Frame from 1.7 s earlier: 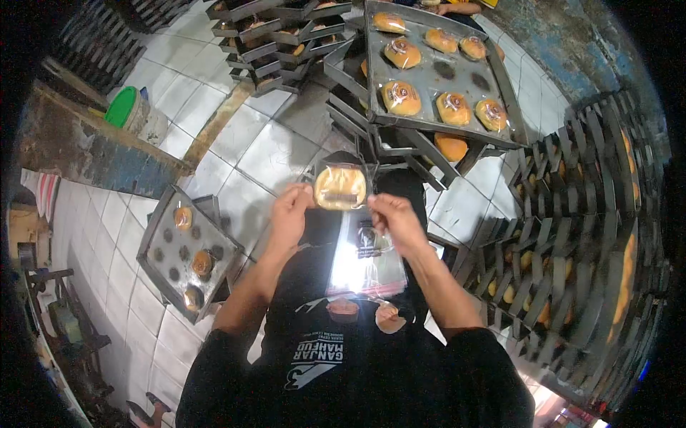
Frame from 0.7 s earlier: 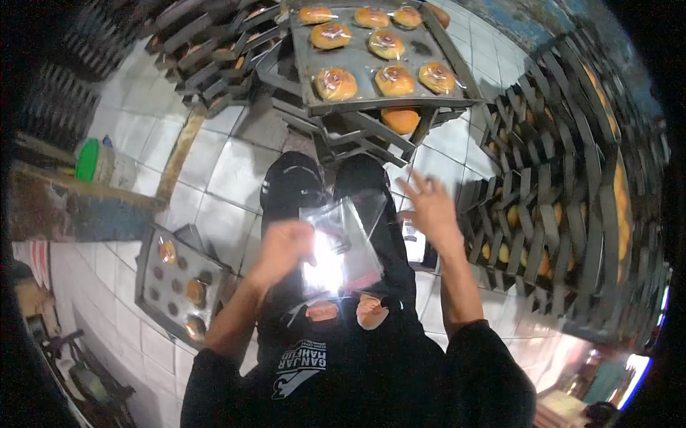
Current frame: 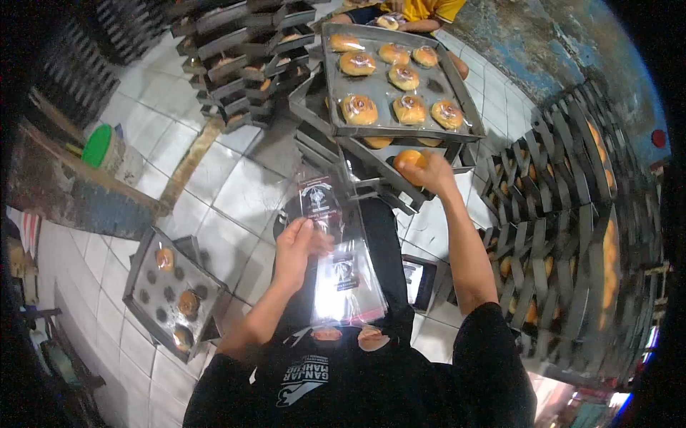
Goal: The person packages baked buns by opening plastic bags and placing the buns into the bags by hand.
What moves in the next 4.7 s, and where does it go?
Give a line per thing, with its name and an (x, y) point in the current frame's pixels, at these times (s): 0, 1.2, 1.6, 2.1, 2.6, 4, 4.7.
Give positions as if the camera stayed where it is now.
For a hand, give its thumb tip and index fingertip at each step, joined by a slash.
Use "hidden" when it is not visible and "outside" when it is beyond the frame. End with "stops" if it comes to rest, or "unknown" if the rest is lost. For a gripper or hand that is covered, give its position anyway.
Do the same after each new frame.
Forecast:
round golden bun: (409, 163) (309, 179) (301, 176) (323, 186) (317, 223) (419, 161) (419, 161)
clear printed plastic bag: (319, 201) (300, 166) (305, 182) (314, 185) (298, 215) (418, 159) (418, 159)
left hand: (311, 221)/(319, 225) (300, 185)/(320, 174) (274, 174)/(302, 163) (308, 174)/(324, 170) (340, 249)/(352, 224) (352, 291)/(348, 276) (349, 310)/(355, 297)
right hand: (400, 166)/(419, 162) (328, 217)/(318, 190) (325, 281)/(331, 276) (317, 262)/(322, 253) (355, 276)/(361, 263) (402, 274)/(415, 252) (392, 306)/(395, 296)

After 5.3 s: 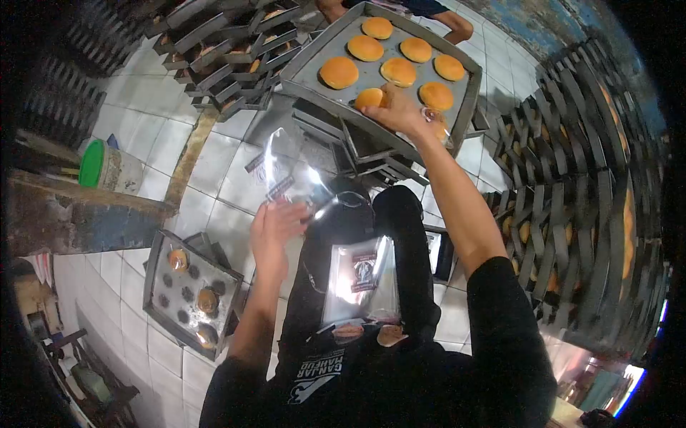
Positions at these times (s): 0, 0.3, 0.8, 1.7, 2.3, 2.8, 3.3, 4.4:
round golden bun: (371, 101) (412, 131) (356, 200) (299, 169) (355, 222) (358, 220) (334, 213) (384, 109)
clear printed plastic bag: (285, 173) (304, 156) (353, 168) (303, 170) (354, 206) (359, 207) (337, 212) (384, 110)
left hand: (274, 203)/(287, 200) (302, 163)/(310, 164) (342, 178)/(362, 171) (279, 164)/(319, 155) (322, 171)/(340, 184) (331, 175)/(343, 189) (317, 221)/(327, 210) (331, 244)/(336, 251)
right hand: (365, 106)/(383, 95) (409, 153)/(419, 117) (369, 237)/(367, 215) (355, 269)/(363, 259) (377, 177)/(378, 185) (383, 180)/(388, 199) (368, 244)/(357, 248) (432, 188)/(435, 185)

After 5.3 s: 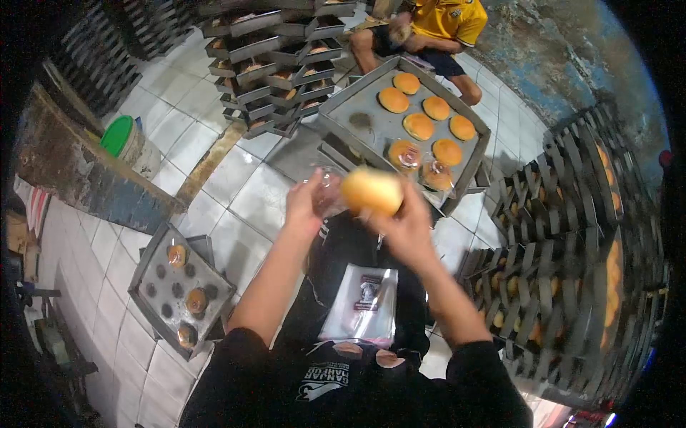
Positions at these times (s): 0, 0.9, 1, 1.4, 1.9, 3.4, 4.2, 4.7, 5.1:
round golden bun: (371, 193) (340, 185) (339, 184) (321, 204) (357, 244) (361, 116) stops
round golden bun: (447, 152) (447, 152) (447, 152) (447, 152) (447, 152) (447, 152) (422, 171) (352, 216) (363, 187)
clear printed plastic bag: (328, 188) (338, 180) (335, 181) (325, 211) (357, 230) (361, 114) stops
clear printed plastic bag: hidden hidden hidden hidden hidden (349, 240) (326, 179) (345, 187) (356, 182)
left hand: (321, 173)/(324, 178) (335, 191)/(359, 183) (316, 183)/(355, 178) (303, 200)/(339, 203) (339, 199)/(346, 210) (369, 255)/(372, 264) (332, 178)/(341, 181) (359, 203)/(377, 202) (362, 194)/(381, 188)
right hand: (370, 207)/(382, 176) (362, 234)/(358, 211) (363, 243)/(359, 230) (363, 282)/(372, 271) (382, 215)/(386, 220) (463, 237)/(466, 228) (427, 187)/(438, 166) (368, 258)/(372, 235) (380, 236)/(375, 211)

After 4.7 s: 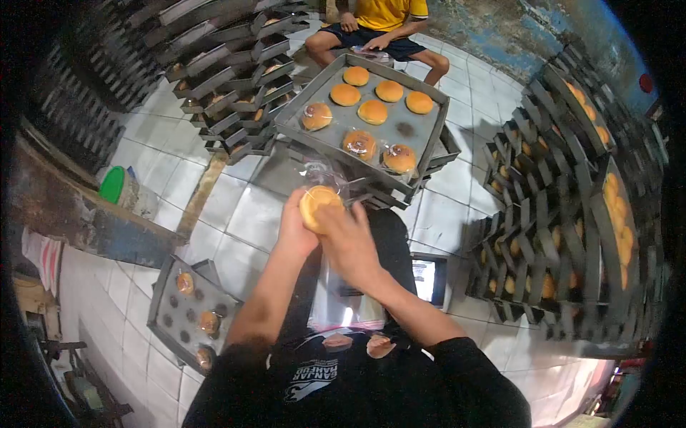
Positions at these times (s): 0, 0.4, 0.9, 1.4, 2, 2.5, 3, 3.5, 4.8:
round golden bun: (319, 208) (327, 180) (298, 197) (325, 232) (332, 219) (411, 120) stops
clear printed plastic bag: (319, 186) (328, 179) (306, 204) (328, 234) (333, 210) (410, 118) stops
left hand: (310, 189)/(328, 186) (313, 182)/(332, 173) (271, 190)/(297, 180) (288, 212)/(311, 207) (290, 209)/(295, 218) (261, 200)/(269, 168) (321, 250)/(318, 227) (332, 265)/(335, 241) (259, 197)/(270, 198)
right hand: (329, 238)/(323, 214) (334, 215)/(324, 192) (335, 233)/(342, 233) (329, 242)/(332, 224) (352, 202)/(357, 219) (406, 183)/(418, 172) (377, 243)/(387, 228) (385, 242)/(390, 230) (358, 118)/(370, 104)

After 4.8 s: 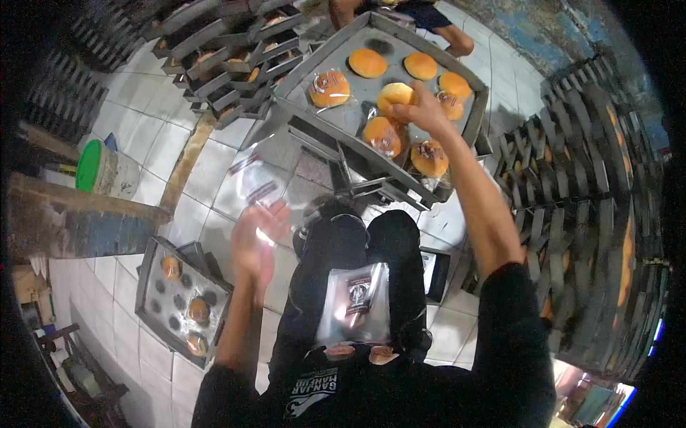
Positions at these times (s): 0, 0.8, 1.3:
round golden bun: (396, 100) (328, 233) (324, 194)
clear printed plastic bag: (257, 180) (322, 209) (328, 214)
left hand: (253, 209)/(268, 208) (316, 219)/(343, 212) (285, 202)/(335, 183)
right hand: (391, 104)/(406, 86) (343, 273)/(338, 248) (351, 266)/(343, 255)

